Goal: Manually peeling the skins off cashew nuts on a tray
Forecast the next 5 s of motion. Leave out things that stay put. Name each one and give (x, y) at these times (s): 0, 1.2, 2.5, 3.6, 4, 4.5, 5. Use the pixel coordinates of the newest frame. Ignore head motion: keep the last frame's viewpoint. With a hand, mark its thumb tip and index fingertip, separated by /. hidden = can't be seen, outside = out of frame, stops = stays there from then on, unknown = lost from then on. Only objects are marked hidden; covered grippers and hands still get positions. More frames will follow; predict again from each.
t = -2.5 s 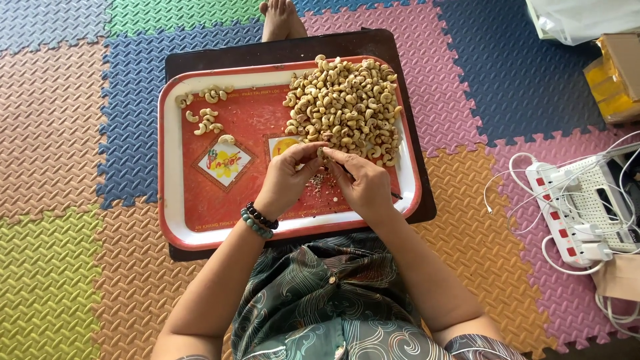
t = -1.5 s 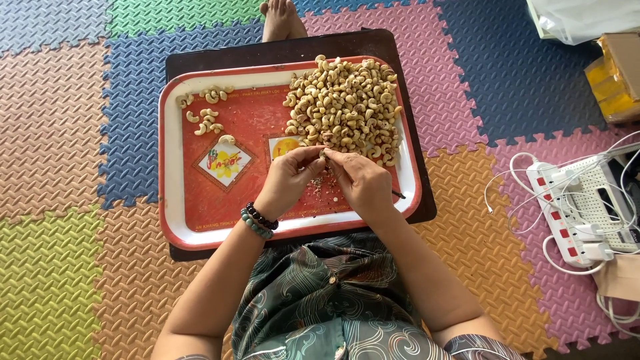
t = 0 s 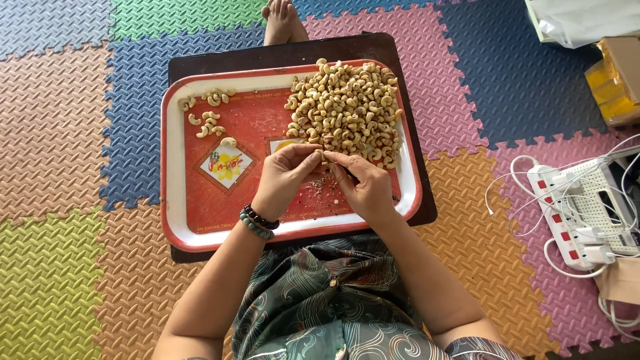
cashew nut: (322, 156) (323, 159) (323, 157) (320, 149) (322, 150) (271, 124) (219, 98)
left hand: (316, 154)/(317, 146) (317, 156)/(320, 150) (315, 156)/(320, 148) (313, 155)/(319, 143) (314, 154)/(321, 141) (237, 113)/(241, 106) (304, 141)/(306, 122)
right hand: (330, 163)/(324, 155) (330, 162)/(324, 157) (332, 164)/(324, 155) (339, 161)/(332, 148) (337, 162)/(330, 150) (338, 159)/(333, 148) (338, 161)/(336, 149)

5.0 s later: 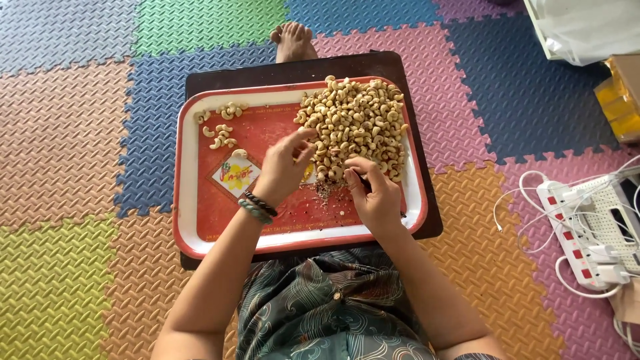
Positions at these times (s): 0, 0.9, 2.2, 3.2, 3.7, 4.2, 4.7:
left hand: (313, 150)/(315, 131) (328, 164)/(330, 151) stops
right hand: (346, 171)/(344, 159) (344, 174)/(337, 165) (344, 173)/(336, 163) (338, 178)/(332, 171) (344, 172)/(335, 166) stops

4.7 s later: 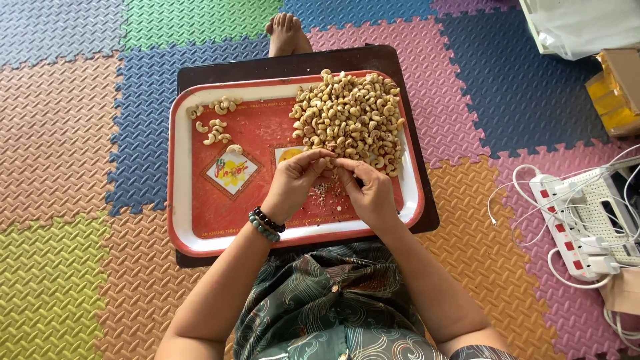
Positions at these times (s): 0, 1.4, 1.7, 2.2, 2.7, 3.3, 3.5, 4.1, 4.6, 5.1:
left hand: (320, 159)/(327, 151) (318, 160)/(327, 159) (315, 156)/(325, 149) (317, 156)/(326, 152) (317, 157)/(326, 151) (315, 153)/(323, 151) (317, 157)/(320, 153) (325, 166)/(325, 151) (324, 164)/(326, 154) (329, 172)/(326, 153)

